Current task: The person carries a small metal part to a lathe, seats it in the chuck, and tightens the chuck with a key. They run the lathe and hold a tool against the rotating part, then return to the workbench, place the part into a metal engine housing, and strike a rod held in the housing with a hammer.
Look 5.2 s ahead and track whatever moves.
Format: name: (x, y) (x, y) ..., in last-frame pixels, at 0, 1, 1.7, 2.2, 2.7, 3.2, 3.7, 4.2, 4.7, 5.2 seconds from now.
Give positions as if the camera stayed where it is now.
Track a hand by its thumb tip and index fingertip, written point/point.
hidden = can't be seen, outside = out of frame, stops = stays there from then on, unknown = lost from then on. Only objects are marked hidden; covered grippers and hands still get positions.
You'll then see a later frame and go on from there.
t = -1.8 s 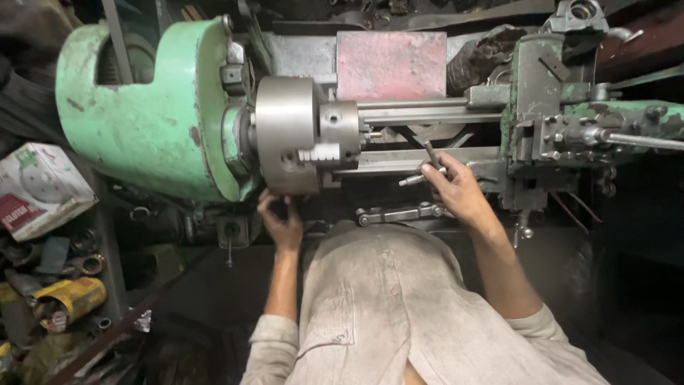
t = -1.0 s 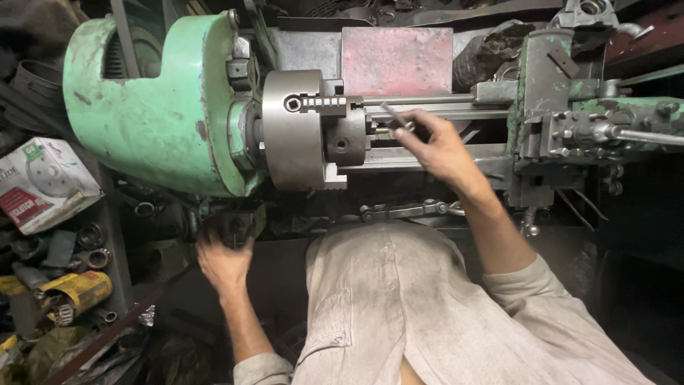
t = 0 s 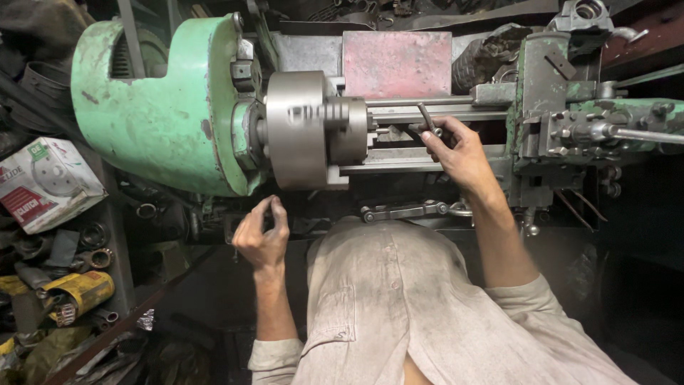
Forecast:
T-handle chuck key: (430, 124) (362, 81) (336, 96) (352, 169) (362, 184) (363, 197) (371, 253) (337, 244) (311, 236) (289, 230)
steel lathe chuck: (308, 130) (313, 129) (307, 127) (309, 125) (308, 153) stops
left hand: (273, 198)/(269, 198) (286, 108)/(276, 96) (286, 146)/(275, 143) (358, 184)/(355, 178) (368, 192)/(366, 183) (361, 199)/(358, 190) (362, 250)/(364, 217) (334, 242)/(341, 229) (305, 227)/(305, 216) (343, 219)/(342, 218)
right hand: (423, 136)/(423, 129) (374, 79)/(363, 81) (356, 108)/(338, 86) (395, 189)/(367, 166) (536, 144)/(516, 71) (403, 158)/(405, 149) (369, 241)/(368, 231) (400, 257)/(394, 244) (413, 265)/(408, 251) (416, 263)/(412, 249)

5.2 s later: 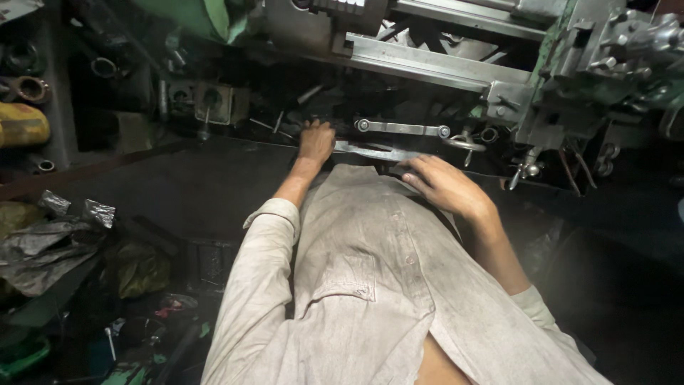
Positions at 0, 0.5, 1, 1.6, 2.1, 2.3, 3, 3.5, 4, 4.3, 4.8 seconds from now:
left hand: (331, 138)/(331, 137) (318, 143)/(313, 138) (313, 136)/(313, 136) (327, 109)/(315, 102) (325, 92)/(317, 77) (334, 114)/(324, 103) (309, 76)/(309, 67) (311, 138)/(318, 125) (308, 106)/(306, 87) (327, 70)/(323, 63) (327, 70)/(322, 68)
right hand: (404, 179)/(402, 166) (419, 168)/(423, 159) (392, 159)/(393, 149) (401, 158)/(402, 148) (414, 164)/(415, 154) (414, 164)/(415, 154) (414, 173)/(414, 161) (409, 174)/(410, 160) (396, 168)/(396, 155) (402, 181)/(401, 168) (411, 190)/(412, 176)

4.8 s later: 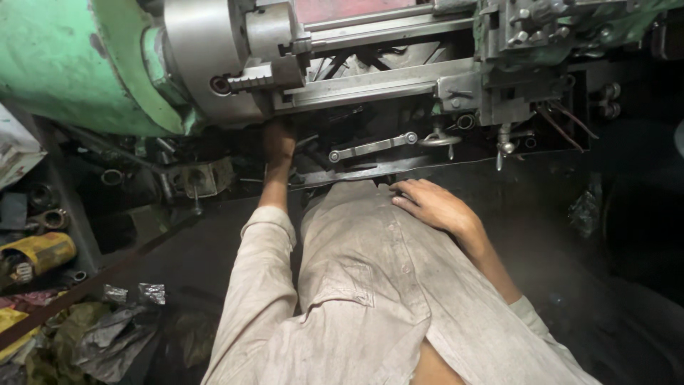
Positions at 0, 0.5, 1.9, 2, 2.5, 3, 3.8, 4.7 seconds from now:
grey and green sandpaper strip: hidden (297, 163) hidden hidden (320, 159) (333, 156) (350, 144) (341, 178)
left hand: (294, 115)/(289, 114) (265, 164)/(273, 158) (298, 123)/(293, 115) (299, 131)/(292, 120) (297, 150)/(294, 147) (306, 152)/(305, 148) (347, 174)/(340, 162) (339, 194)/(328, 158)
right hand: (394, 202)/(395, 188) (378, 191)/(377, 177) (404, 194)/(406, 180) (402, 191)/(405, 177) (365, 173)/(360, 155) (362, 167)/(349, 141) (363, 164)/(374, 121) (344, 187)/(334, 163)

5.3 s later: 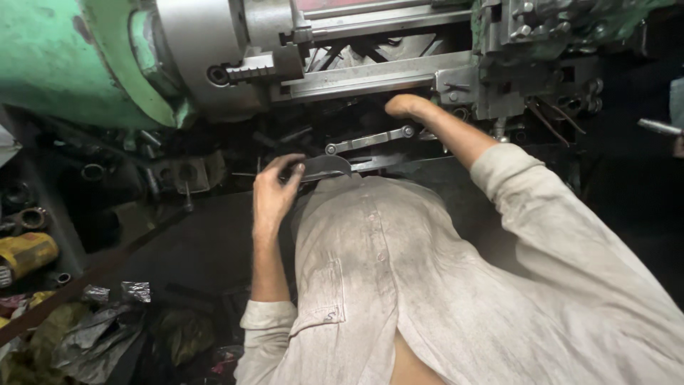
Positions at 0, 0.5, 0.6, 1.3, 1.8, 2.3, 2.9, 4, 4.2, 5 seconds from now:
grey and green sandpaper strip: (323, 167) (318, 191) (320, 190) (345, 176) (296, 150) hidden hidden hidden hidden hidden
small pale sandpaper strip: hidden hidden hidden hidden (386, 125) (374, 118) (340, 128) (372, 71) (364, 48) (322, 39)
small metal switch lever: (187, 191) (187, 191) (187, 191) (187, 191) (187, 191) (188, 181) (199, 185) hidden hidden (190, 168)
left hand: (300, 168)/(298, 156) (295, 191)/(293, 181) (298, 189)/(294, 177) (326, 170)/(343, 133) (270, 155)/(264, 142) (214, 166)/(172, 156) (292, 169)/(284, 156) (232, 151)/(225, 141) (214, 146)/(183, 137) (196, 154)/(176, 152)
right hand: (381, 106)/(385, 105) (384, 98)/(378, 76) (383, 93)/(377, 69) (400, 115)/(404, 107) (411, 111)/(411, 102) (395, 134)/(395, 113) (356, 158)/(347, 140) (377, 76)/(368, 59) (370, 59)/(359, 36) (326, 43)/(325, 32)

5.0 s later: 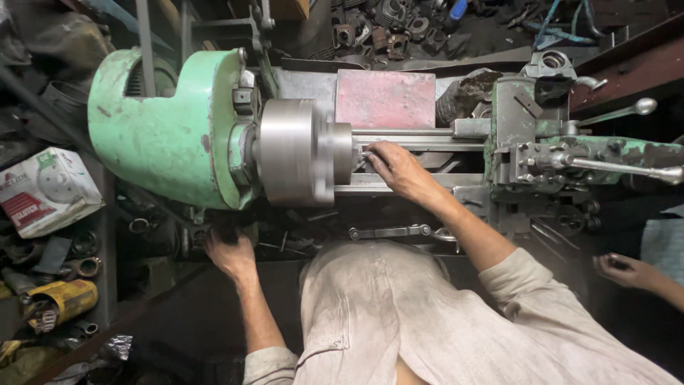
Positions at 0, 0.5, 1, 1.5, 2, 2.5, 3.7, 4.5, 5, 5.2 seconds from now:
small metal switch lever: (227, 235) (224, 233) (224, 234) (221, 236) (221, 236) (220, 235) (215, 236) (213, 238) stops
left hand: (237, 224)/(220, 220) (237, 226)/(208, 223) (235, 225)/(212, 221) (234, 230)/(211, 226) (232, 229)/(213, 227) (231, 226)/(206, 228) (222, 227)/(203, 225) (222, 230)/(209, 226) (220, 231)/(203, 230) (220, 232)/(208, 227)

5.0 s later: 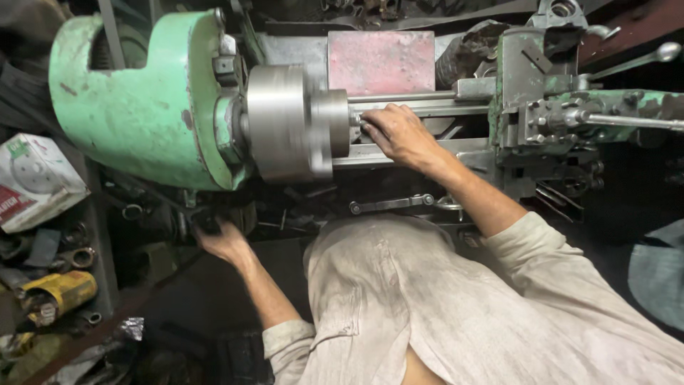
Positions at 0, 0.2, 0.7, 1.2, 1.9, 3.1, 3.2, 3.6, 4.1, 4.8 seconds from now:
grey and green sandpaper strip: hidden hidden hidden hidden hidden (380, 225) (382, 222) (372, 214) (387, 214) (407, 194)
small pale sandpaper strip: (362, 122) (364, 122) (381, 164) hidden hidden hidden hidden hidden hidden hidden
small metal switch lever: (210, 224) (211, 225) (222, 229) (234, 234) stops
left hand: (217, 213)/(199, 212) (217, 214)/(204, 209) (256, 213)/(249, 210) (284, 212)/(295, 206) (292, 190)/(276, 192) (361, 244)/(352, 243) (358, 240)/(347, 235) (365, 223)/(364, 213) (374, 222)/(370, 214) (338, 233)/(335, 223)
right hand: (368, 131)/(365, 118) (368, 129)/(366, 116) (379, 169)/(377, 160) (371, 198)/(365, 190) (370, 205)/(364, 198) (396, 214)/(390, 194) (398, 213)/(393, 197) (384, 243)/(377, 221) (404, 221)/(399, 205) (410, 187)/(405, 177)

